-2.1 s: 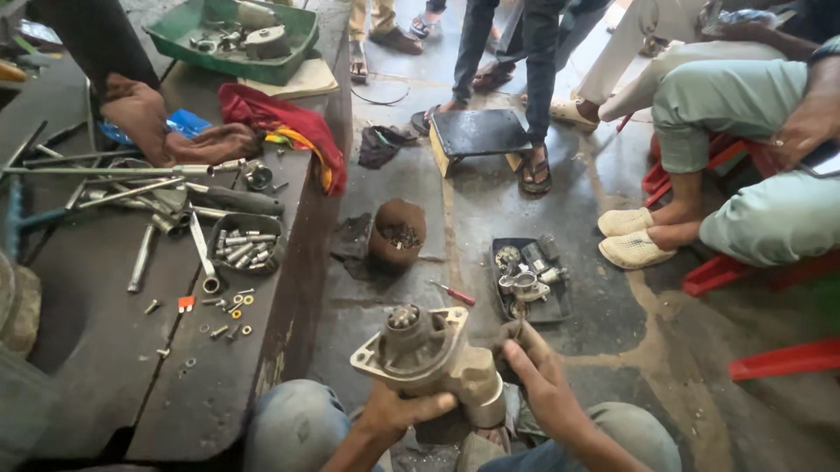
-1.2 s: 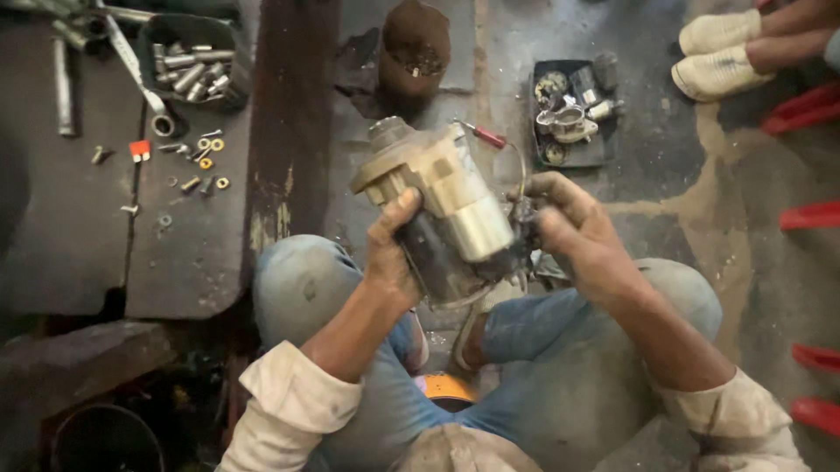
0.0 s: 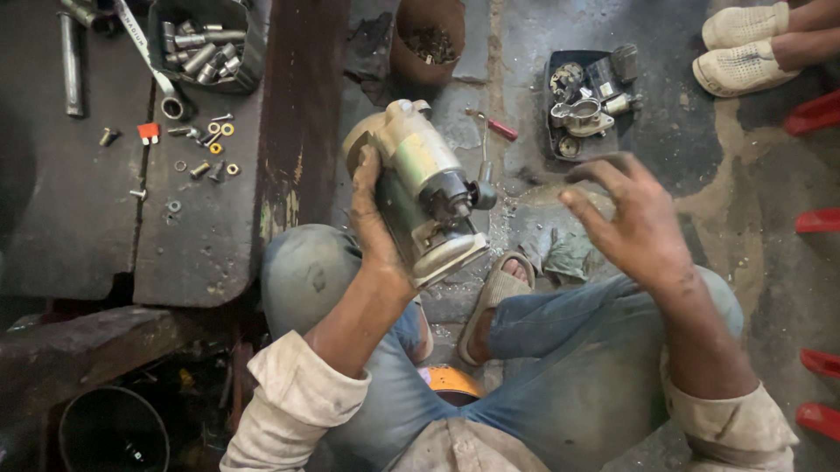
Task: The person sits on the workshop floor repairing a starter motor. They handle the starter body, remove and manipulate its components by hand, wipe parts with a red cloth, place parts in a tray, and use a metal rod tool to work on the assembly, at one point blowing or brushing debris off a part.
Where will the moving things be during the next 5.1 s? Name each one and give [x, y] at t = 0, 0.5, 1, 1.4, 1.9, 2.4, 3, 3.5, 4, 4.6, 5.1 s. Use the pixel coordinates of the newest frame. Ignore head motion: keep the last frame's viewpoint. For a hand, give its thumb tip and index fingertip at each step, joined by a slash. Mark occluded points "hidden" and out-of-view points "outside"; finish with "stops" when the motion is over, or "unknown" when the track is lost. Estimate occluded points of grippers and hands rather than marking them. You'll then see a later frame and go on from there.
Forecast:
metal starter motor: [417, 191] [412, 190] [417, 186] [411, 182] [417, 187] [412, 186] [406, 187] [395, 179] [394, 177] [393, 179] [386, 180]
left hand: [366, 151]/[419, 143] [360, 158]/[405, 148] [372, 153]/[423, 150] [363, 150]/[411, 144] [369, 149]/[428, 150] [366, 148]/[419, 145] [363, 153]/[415, 152] [343, 152]/[395, 147] [339, 151]/[394, 146] [343, 151]/[395, 151] [335, 151]/[386, 148]
right hand: [564, 196]/[575, 172] [545, 213]/[548, 188] [536, 209]/[544, 169] [499, 249]/[533, 148] [470, 275]/[497, 172] [463, 253]/[490, 161] [465, 268]/[484, 197] [440, 274]/[417, 255] [434, 257]/[411, 241] [429, 256]/[407, 239] [424, 263]/[405, 228]

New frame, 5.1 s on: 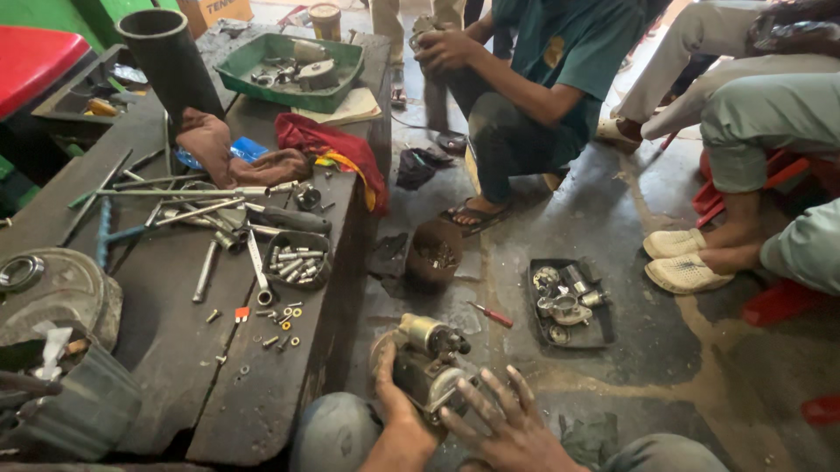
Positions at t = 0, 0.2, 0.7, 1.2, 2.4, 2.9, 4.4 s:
metal starter motor: [427, 368] [423, 368] [422, 368] [425, 369] [476, 372] [531, 281] [549, 235]
left hand: [387, 345]/[426, 342] [385, 344]/[421, 339] [384, 348]/[422, 344] [386, 348]/[424, 341] [461, 357]/[468, 357] [506, 358]/[510, 359] [511, 361]/[511, 362]
right hand: [461, 451]/[444, 412] [460, 465]/[450, 411] [462, 457]/[457, 400] [458, 460]/[461, 397] [490, 401]/[483, 398] [537, 268]/[532, 280] [547, 230]/[541, 240]

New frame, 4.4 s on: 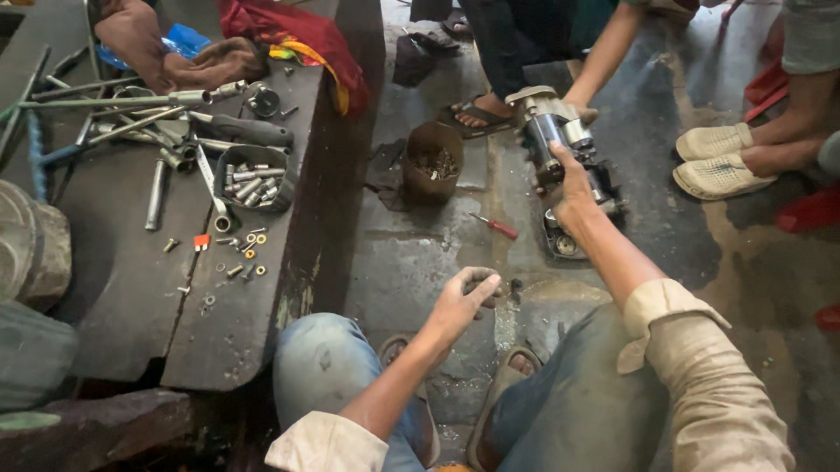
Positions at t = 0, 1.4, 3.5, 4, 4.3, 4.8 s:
left hand: [496, 280]/[497, 279] [520, 311]/[502, 266] unknown
right hand: [549, 130]/[542, 142] [476, 233]/[473, 212] [514, 324]/[489, 287] [512, 312]/[492, 282] [516, 281]/[509, 260] [528, 232]/[523, 238]

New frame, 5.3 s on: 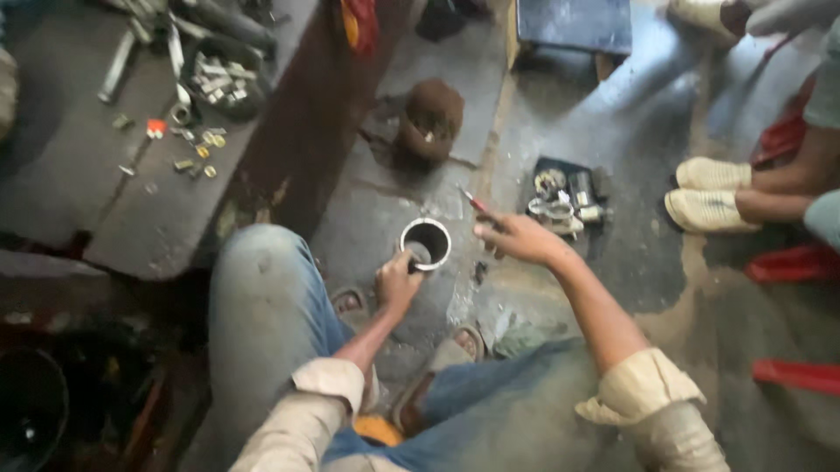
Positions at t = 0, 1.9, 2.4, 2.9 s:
black pipe section: [424, 246] [412, 267] stops
red and yellow cloth: [358, 22] [358, 22] [432, 101] [503, 175]
left hand: [428, 265]/[416, 254] outside unknown
right hand: [478, 234]/[480, 215] [470, 242]/[467, 217] [462, 245]/[461, 221] [498, 193]/[505, 160]

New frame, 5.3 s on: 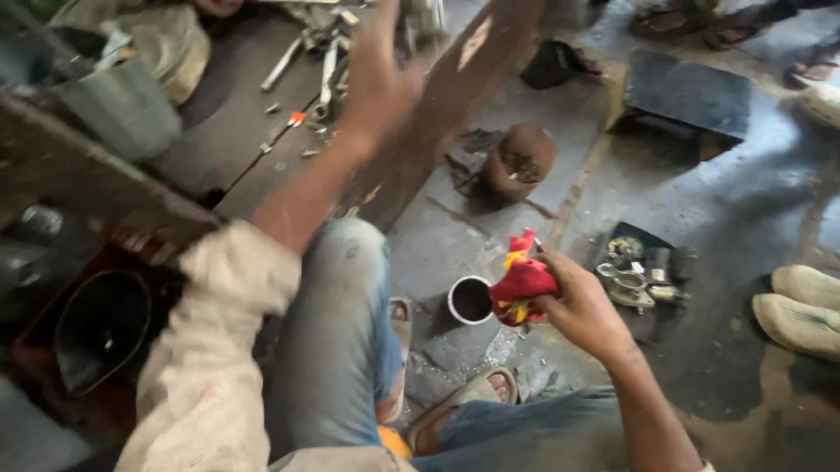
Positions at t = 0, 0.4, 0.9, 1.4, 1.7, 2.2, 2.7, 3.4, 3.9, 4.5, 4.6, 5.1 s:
red and yellow cloth: [521, 282] [570, 284] [547, 288] [503, 290] [472, 333] [443, 412] [448, 398] [451, 393] [452, 393] [449, 396] [451, 397] [389, 401]
purple and white plastic bag: hidden hidden hidden hidden outside outside [700, 426] [694, 433] [605, 403] [595, 408] stops
dark cylindrical motor housing: hidden hidden hidden hidden [699, 463] [699, 463] [699, 463] [699, 463] [699, 463] outside outside outside
left hand: [446, 31]/outside [250, 286]/[231, 289] [228, 271]/[182, 274] [489, 278]/[517, 251] [486, 317]/[497, 297] [425, 395]/[450, 387] [430, 402]/[452, 377] [431, 400]/[456, 374] [432, 401]/[457, 375] [432, 402]/[460, 377] [434, 404]/[461, 380] [419, 401]/[423, 385]
right hand: [541, 293]/[537, 253] [584, 281]/[587, 244] [564, 290]/[569, 256] [574, 284]/[574, 264] outside/[829, 384] [661, 467]/outside [638, 440]/[654, 452] [641, 421]/[649, 416] [620, 417]/[634, 433] [711, 470]/outside outside [605, 453]/[617, 458]

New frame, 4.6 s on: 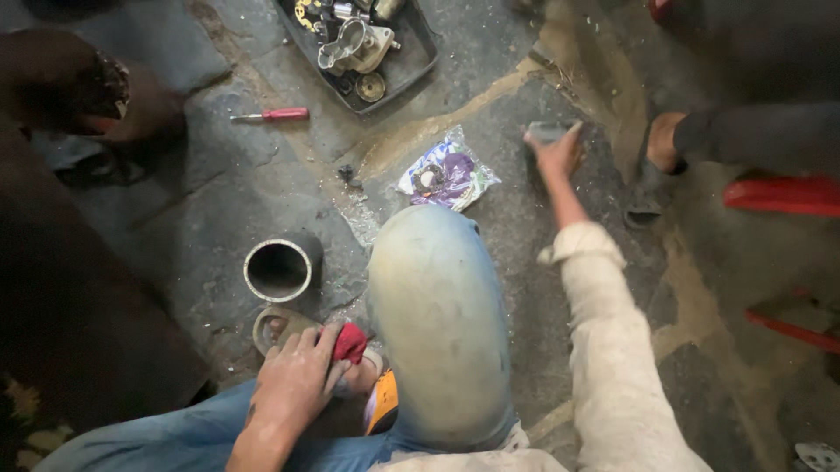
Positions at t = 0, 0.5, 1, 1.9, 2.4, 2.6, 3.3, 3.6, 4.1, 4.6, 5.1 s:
red and yellow cloth: [348, 344] [320, 411] [354, 326] [300, 390] stops
dark cylindrical motor housing: [550, 136] [525, 205] [517, 207] hidden hidden hidden hidden hidden hidden hidden hidden
small round brush holder: [429, 177] [429, 177] [465, 152] [209, 341] [205, 345] stops
left hand: [345, 366]/[337, 324] [337, 376]/[326, 362] [350, 324]/[338, 297] [137, 328]/[213, 272] [130, 334]/[199, 274] [125, 338]/[194, 278] [126, 337]/[189, 280] [128, 338]/[189, 280] [113, 347]/[174, 283] stops
right hand: [522, 132]/[585, 115] [478, 186]/[486, 177] [447, 149]/[449, 139] [232, 394]/[187, 369] [225, 392]/[176, 376] [221, 394]/[177, 374] [222, 384]/[180, 369] stops

